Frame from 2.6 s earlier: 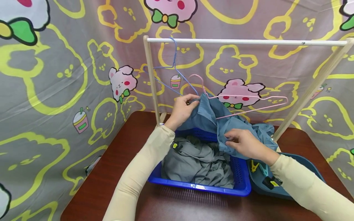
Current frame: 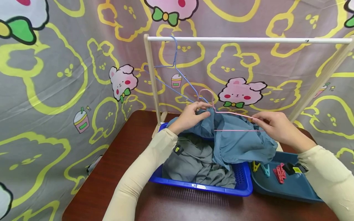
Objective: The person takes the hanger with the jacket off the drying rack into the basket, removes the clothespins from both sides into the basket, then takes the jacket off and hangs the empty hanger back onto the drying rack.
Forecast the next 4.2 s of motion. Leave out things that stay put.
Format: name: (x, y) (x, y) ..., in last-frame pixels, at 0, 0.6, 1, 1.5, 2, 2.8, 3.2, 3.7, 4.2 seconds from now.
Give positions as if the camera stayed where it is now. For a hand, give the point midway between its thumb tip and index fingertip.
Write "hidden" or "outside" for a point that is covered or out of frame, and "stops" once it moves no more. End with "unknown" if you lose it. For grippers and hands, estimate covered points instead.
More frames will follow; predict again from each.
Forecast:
pink wire hanger: (217, 120) (224, 119) (230, 117) (238, 118) (246, 117) (262, 117) (261, 118) (258, 119) (257, 119)
blue-teal jacket: (231, 137) (231, 137) (230, 137) (230, 138) (229, 138) (227, 139) (225, 139) stops
left hand: (211, 109) (205, 109) (200, 112) (196, 117) (191, 119) (180, 134) (181, 143) (182, 152) (182, 155)
right hand: (252, 121) (261, 119) (268, 119) (276, 120) (285, 119) (306, 123) (304, 124) (300, 125) (299, 125)

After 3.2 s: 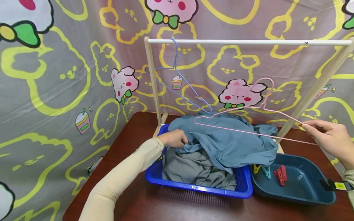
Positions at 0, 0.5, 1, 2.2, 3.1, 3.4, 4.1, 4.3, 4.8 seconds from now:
pink wire hanger: (261, 119) (258, 120) (257, 121) (259, 119) (268, 101) (269, 89) (266, 77) (263, 78) (251, 86)
left hand: (181, 144) (183, 153) (182, 156) (159, 97) (156, 91) stops
right hand: (304, 125) (300, 127) (299, 127) (303, 126) (311, 111) (313, 100) (307, 89) (303, 89) (289, 93)

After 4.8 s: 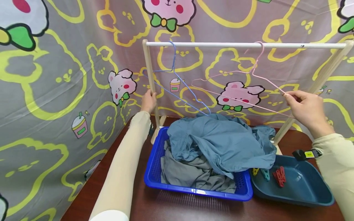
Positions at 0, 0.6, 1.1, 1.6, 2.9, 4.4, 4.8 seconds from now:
pink wire hanger: (249, 88) (232, 86) stops
blue-teal jacket: (221, 143) (221, 143) (221, 143) (221, 143) (221, 143) (216, 145) (214, 146)
left hand: (154, 94) (154, 94) (156, 96) (159, 118) (161, 140) (161, 139) (169, 127)
right hand: (286, 96) (266, 94) (262, 98) (272, 109) (246, 138) (220, 179) (221, 183)

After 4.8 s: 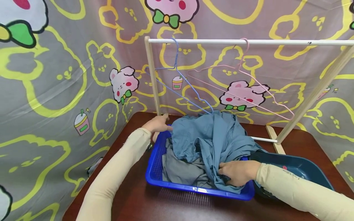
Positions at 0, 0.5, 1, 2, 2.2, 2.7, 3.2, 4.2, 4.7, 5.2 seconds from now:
left hand: (171, 125) (186, 127) (190, 118) (195, 132) (200, 127) (212, 135) (211, 127) (192, 159) (193, 163) (192, 152)
right hand: (223, 182) (223, 182) (223, 182) (240, 137) (243, 136) (234, 139) (241, 134) (246, 126) (231, 143) (219, 180)

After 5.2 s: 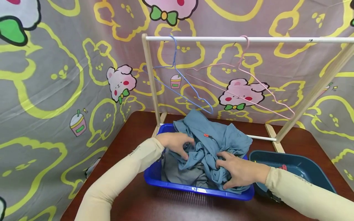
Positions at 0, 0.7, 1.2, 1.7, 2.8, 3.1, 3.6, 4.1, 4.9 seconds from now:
blue-teal jacket: (213, 148) (212, 149) (210, 148) (206, 148) (208, 150) (208, 150) (209, 149) (213, 152) (212, 158)
left hand: (191, 151) (195, 127) (191, 122) (186, 153) (182, 121) (175, 120) (178, 124) (182, 148) (192, 154)
right hand: (219, 180) (214, 176) (214, 176) (217, 178) (227, 129) (231, 126) (235, 128) (238, 127) (234, 168)

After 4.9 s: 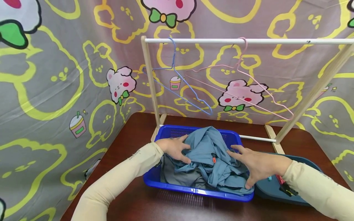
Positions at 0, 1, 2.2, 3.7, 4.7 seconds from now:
blue-teal jacket: (211, 159) (205, 157) (202, 162) (202, 165) (206, 160)
left hand: (191, 155) (195, 143) (194, 155) (195, 163) (194, 149)
right hand: (233, 169) (217, 165) (209, 168) (205, 164) (213, 157)

